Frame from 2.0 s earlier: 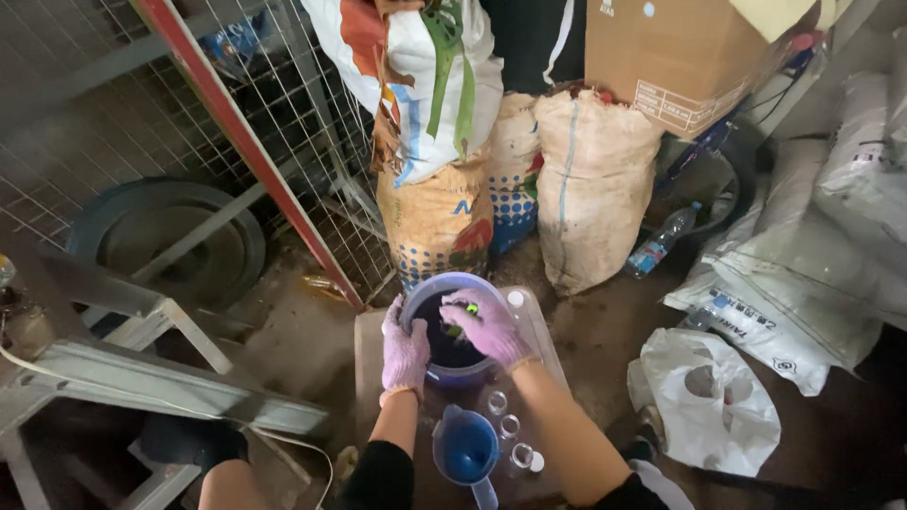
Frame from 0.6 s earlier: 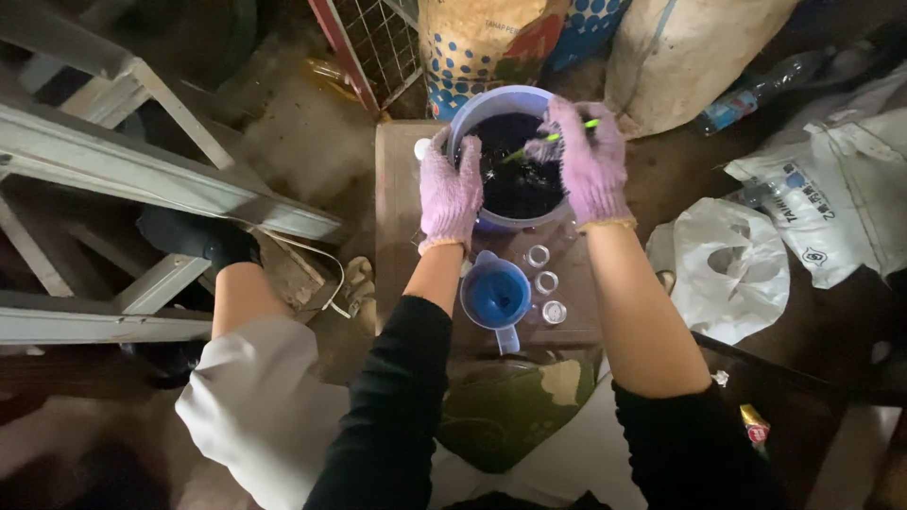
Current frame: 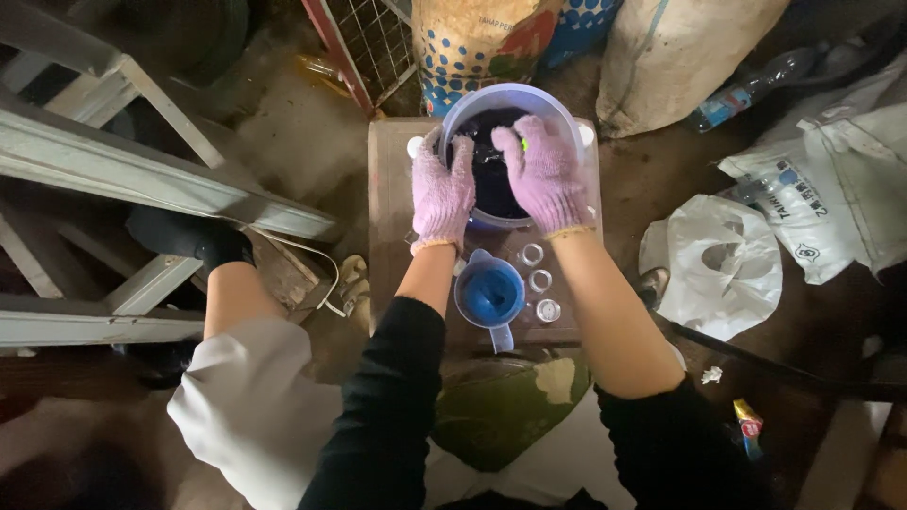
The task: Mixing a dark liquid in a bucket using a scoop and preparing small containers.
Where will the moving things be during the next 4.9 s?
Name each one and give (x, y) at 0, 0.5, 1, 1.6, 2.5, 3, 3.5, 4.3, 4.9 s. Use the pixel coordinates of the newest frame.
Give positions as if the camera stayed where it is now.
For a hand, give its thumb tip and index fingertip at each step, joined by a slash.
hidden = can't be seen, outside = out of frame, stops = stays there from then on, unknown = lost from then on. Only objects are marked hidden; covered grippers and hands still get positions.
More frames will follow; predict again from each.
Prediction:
green plastic ladle scoop: (523, 146) (514, 165) (520, 159) (521, 145) (517, 151) (535, 136) (521, 159) (529, 159) (524, 150)
right hand: (499, 118)/(515, 119) (507, 130)/(510, 135) (501, 127)/(516, 121) (501, 130)/(519, 134) (505, 143)/(521, 146) (508, 127)/(514, 122) (515, 115)/(522, 115) (545, 106)/(540, 116) (510, 115)/(518, 118)

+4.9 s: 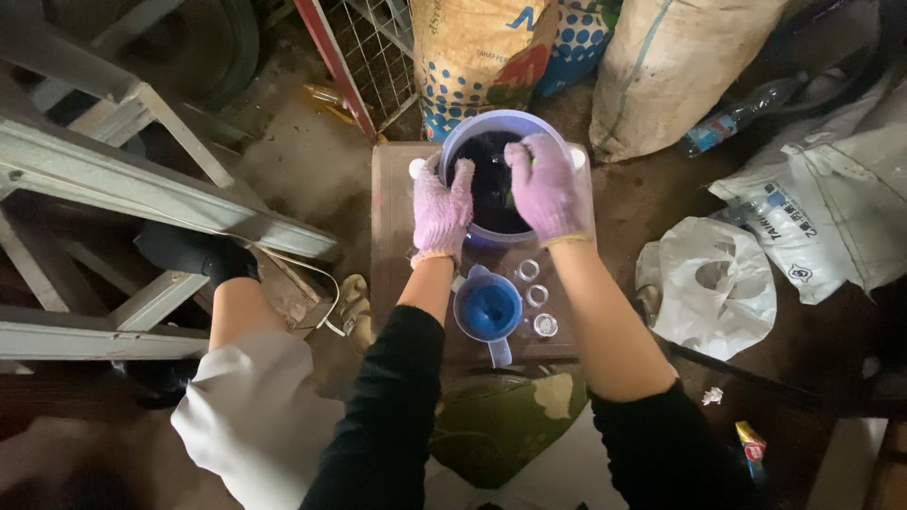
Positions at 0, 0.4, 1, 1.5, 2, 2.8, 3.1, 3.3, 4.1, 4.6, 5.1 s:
right hand: (505, 138)/(513, 140) (497, 147)/(512, 140) (499, 150)/(504, 147) (498, 139)/(505, 136) (510, 138)/(515, 158) (504, 142)/(502, 136) (505, 142)/(512, 134) (494, 146)/(504, 136) (543, 138)/(553, 132) (511, 139)/(521, 143) (486, 160)/(495, 153)

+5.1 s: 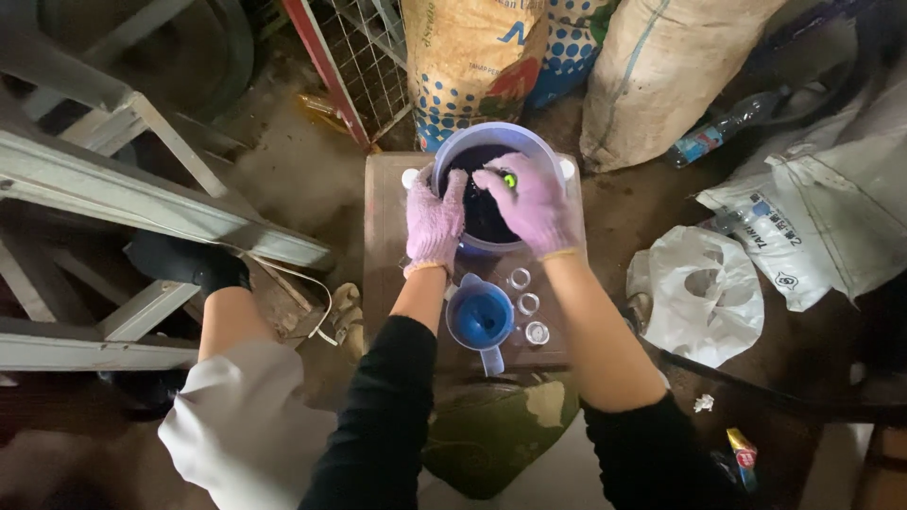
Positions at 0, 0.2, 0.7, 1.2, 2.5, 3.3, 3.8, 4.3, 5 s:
green plastic ladle scoop: (509, 181) (505, 180) (516, 179) (501, 190) (506, 195) (525, 172) (532, 183) (572, 217) (580, 326)
left hand: (460, 168)/(440, 164) (453, 170)/(436, 165) (457, 168)/(435, 164) (456, 170)/(440, 165) (456, 171)/(443, 168) (459, 171)/(449, 169) (482, 186)/(440, 177) (434, 316)/(431, 304) (464, 383)/(462, 362)
right hand: (480, 173)/(488, 166) (485, 167)/(493, 165) (489, 156)/(500, 155) (478, 165)/(489, 179) (500, 158)/(510, 151) (505, 161)/(514, 157) (563, 145)/(571, 146) (653, 200)/(659, 197) (647, 292)/(663, 291)

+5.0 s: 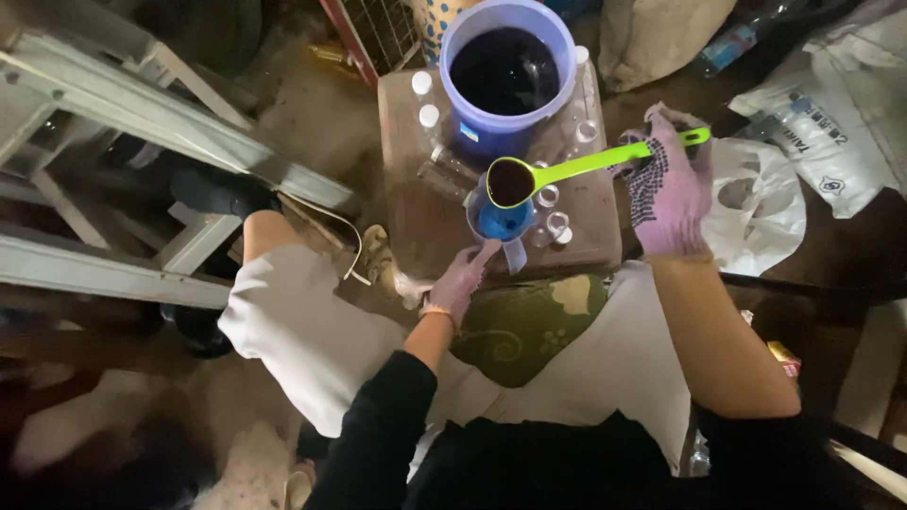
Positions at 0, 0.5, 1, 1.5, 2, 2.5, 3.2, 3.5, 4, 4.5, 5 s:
green plastic ladle scoop: (588, 163) (582, 178) (575, 175) (634, 109) (548, 36) (524, 41) (532, 36) (521, 53) (518, 36) (507, 57) (509, 45)
left hand: (486, 266)/(484, 253) (484, 281)/(498, 261) (490, 271)/(492, 251) (466, 204)/(439, 195) (472, 18)/(445, 18) (452, 36)/(438, 27) stops
right hand: (651, 110)/(668, 110) (629, 143)/(643, 142) (654, 167)/(643, 153) (726, 80)/(734, 89) outside (502, 35)/(518, 36) outside/(558, 5) (508, 25)/(527, 32) (492, 23)/(503, 19) (491, 55)/(494, 46) (499, 45)/(517, 48)

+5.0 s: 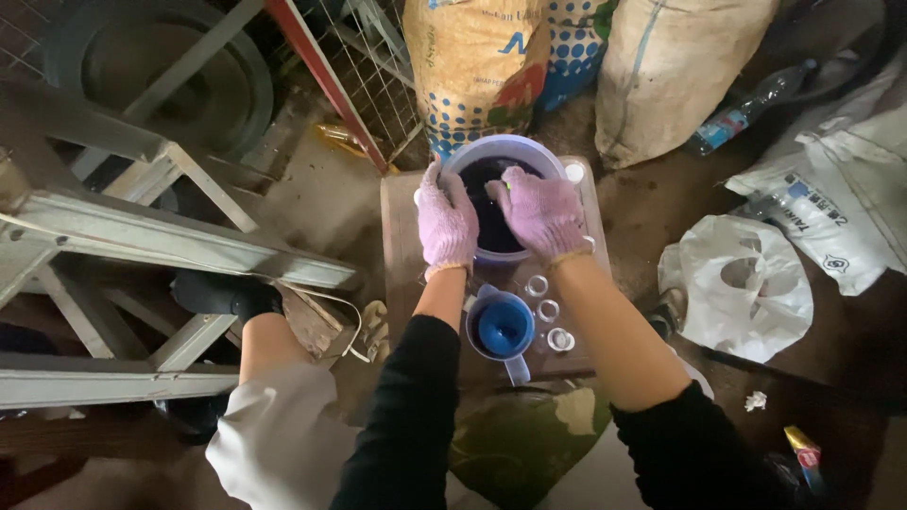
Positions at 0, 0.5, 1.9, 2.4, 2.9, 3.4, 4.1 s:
green plastic ladle scoop: (506, 186) (525, 186) (526, 182) (524, 196) (515, 186) (511, 187) (503, 192)
right hand: (496, 187)/(514, 186) (552, 132)/(557, 147) (504, 169)/(520, 175) (511, 166)/(516, 175) (499, 181)/(516, 179) (489, 185)/(496, 174) (492, 190)/(501, 189)

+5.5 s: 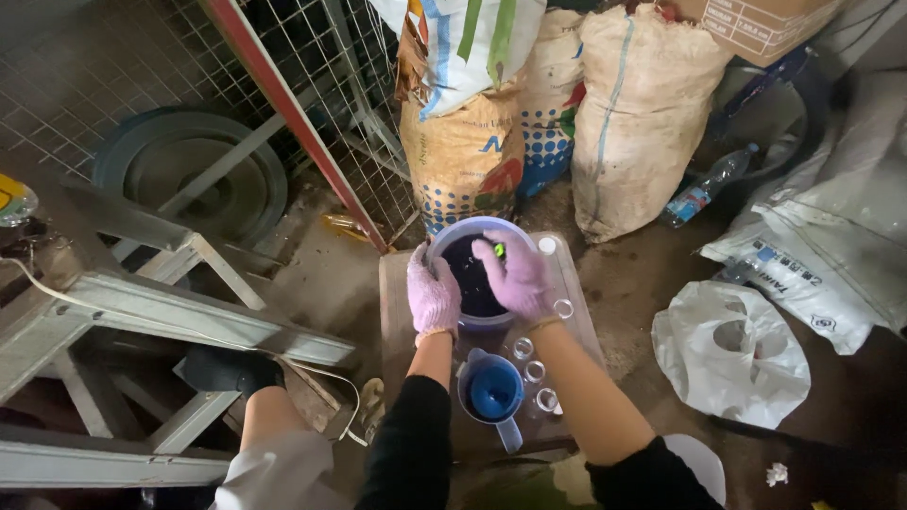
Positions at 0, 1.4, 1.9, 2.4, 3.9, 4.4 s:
right hand: (470, 242)/(481, 233) (489, 228)/(499, 238) (472, 245)/(489, 253) (474, 237)/(484, 233) (474, 258)/(487, 255) (487, 231)/(497, 232)

